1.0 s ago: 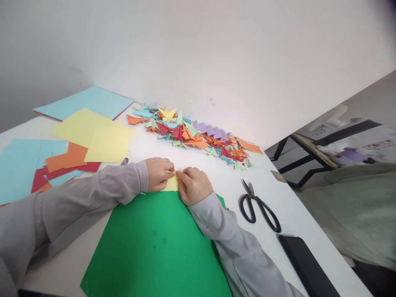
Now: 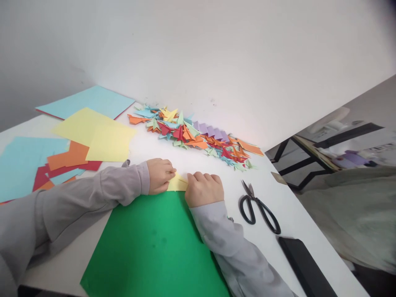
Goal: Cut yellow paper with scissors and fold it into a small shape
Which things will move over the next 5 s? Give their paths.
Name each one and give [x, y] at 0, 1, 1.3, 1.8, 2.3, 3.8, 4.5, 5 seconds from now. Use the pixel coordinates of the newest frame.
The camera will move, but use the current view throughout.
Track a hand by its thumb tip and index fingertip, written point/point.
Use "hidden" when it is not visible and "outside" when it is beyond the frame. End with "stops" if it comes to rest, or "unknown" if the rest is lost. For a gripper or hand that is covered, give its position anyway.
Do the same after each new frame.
small folded yellow paper: [177, 183] [172, 186] [170, 185] [166, 179] [168, 178] [170, 184] stops
left hand: [169, 183]/[175, 177] [173, 181]/[176, 177] [171, 177]/[179, 167] [165, 176]/[167, 162] [167, 175]/[171, 161] [167, 176]/[175, 176] [166, 179]/[172, 180] [167, 179]/[173, 180]
right hand: [188, 184]/[186, 184] [176, 176]/[176, 179] [173, 175]/[175, 177] [175, 173]/[177, 178] [174, 174]/[171, 173] stops

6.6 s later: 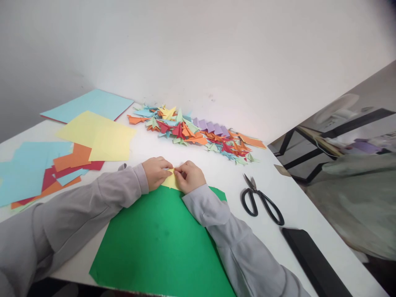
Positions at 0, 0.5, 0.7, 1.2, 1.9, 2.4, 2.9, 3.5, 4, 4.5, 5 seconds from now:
small folded yellow paper: [171, 181] [171, 181] [171, 181] [171, 181] [170, 181] [169, 182] [166, 179] [168, 180] [172, 183] [181, 179] [181, 189]
left hand: [167, 176]/[171, 177] [167, 177]/[172, 177] [166, 177]/[171, 178] [166, 178]/[170, 176] [167, 178]/[169, 177] [167, 179]/[167, 179] [159, 180]/[157, 184] [168, 171]/[163, 167] [175, 175]/[173, 169] [182, 169]/[178, 171] [185, 182]/[180, 180]
right hand: [176, 172]/[173, 173] [176, 173]/[173, 173] [176, 173]/[173, 173] [175, 173]/[173, 169] [174, 172]/[173, 172] [173, 173]/[175, 172] [173, 172]/[174, 172] [175, 173]/[173, 171] [177, 170]/[177, 169] [185, 162]/[184, 167] [181, 168]/[186, 180]

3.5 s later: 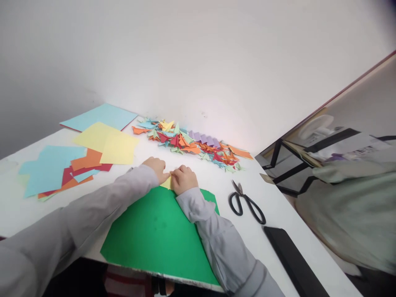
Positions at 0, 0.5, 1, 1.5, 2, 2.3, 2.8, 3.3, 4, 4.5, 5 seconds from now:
small folded yellow paper: [167, 182] [170, 185] [178, 181] [178, 188] [177, 195] [179, 192] [179, 193] [176, 195] [180, 191] stops
left hand: [167, 174]/[163, 171] [173, 179]/[171, 173] [179, 172]/[176, 175] [181, 182]/[177, 182] [181, 188]/[178, 187] [183, 187]/[179, 186] [184, 185]/[182, 186] [182, 186]/[179, 187] [184, 180]/[181, 182] [183, 183]/[180, 186] [185, 180]/[182, 181]
right hand: [173, 176]/[171, 175] [175, 174]/[175, 173] [181, 167]/[181, 171] [178, 170]/[182, 181] [175, 174]/[179, 186] [179, 170]/[178, 183] [178, 171]/[179, 184] [177, 173]/[175, 185] [181, 169]/[182, 182] [186, 164]/[188, 186] unknown

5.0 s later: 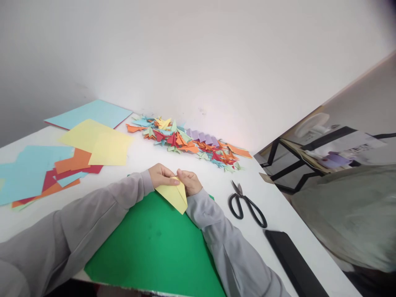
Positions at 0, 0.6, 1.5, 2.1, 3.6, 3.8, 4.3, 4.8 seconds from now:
small folded yellow paper: [175, 194] [172, 185] [169, 194] [166, 182] [181, 173] [180, 174] [177, 174] [175, 175]
left hand: [182, 183]/[178, 184] [178, 174]/[174, 174] [181, 178]/[171, 184] [176, 168]/[166, 174] [176, 173]/[172, 171] [176, 172]/[173, 170] [178, 172]/[171, 172] [174, 167]/[170, 170]

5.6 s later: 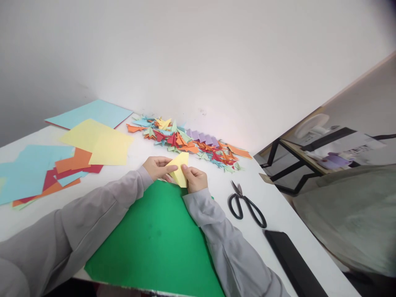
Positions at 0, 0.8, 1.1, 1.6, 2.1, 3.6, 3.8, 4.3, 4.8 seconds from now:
small folded yellow paper: [179, 169] [180, 165] [179, 163] [179, 169] [176, 173] [177, 188] [177, 187] [180, 180] [180, 178]
left hand: [180, 172]/[178, 166] [179, 171]/[173, 168] [178, 168]/[173, 164] [176, 166]/[171, 164] [176, 165]/[169, 170] [178, 177]/[172, 182] [178, 176]/[173, 182] [177, 171]/[172, 180] [177, 173]/[170, 179]
right hand: [183, 164]/[181, 175] [172, 174]/[173, 175] [172, 172]/[176, 178] [178, 169]/[175, 170] [175, 172]/[173, 172] [177, 167]/[178, 178] [181, 164]/[179, 177] [181, 165]/[181, 171] [179, 167]/[179, 171]

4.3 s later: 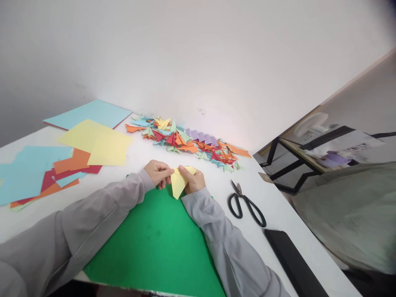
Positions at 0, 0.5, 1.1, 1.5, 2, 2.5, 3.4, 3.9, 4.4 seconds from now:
small folded yellow paper: [179, 180] [179, 178] [179, 172] [178, 176] [174, 175] [169, 179] [171, 183] stops
left hand: [177, 171]/[171, 180] [177, 173]/[169, 179] [176, 169]/[175, 161] [176, 172]/[175, 164] [175, 165]/[173, 159] [174, 170]/[174, 163] [175, 173]/[174, 166] stops
right hand: [180, 165]/[181, 171] [178, 167]/[179, 171] [176, 170]/[176, 167] [179, 168]/[178, 168] [176, 169]/[178, 171] [174, 172]/[176, 175] stops

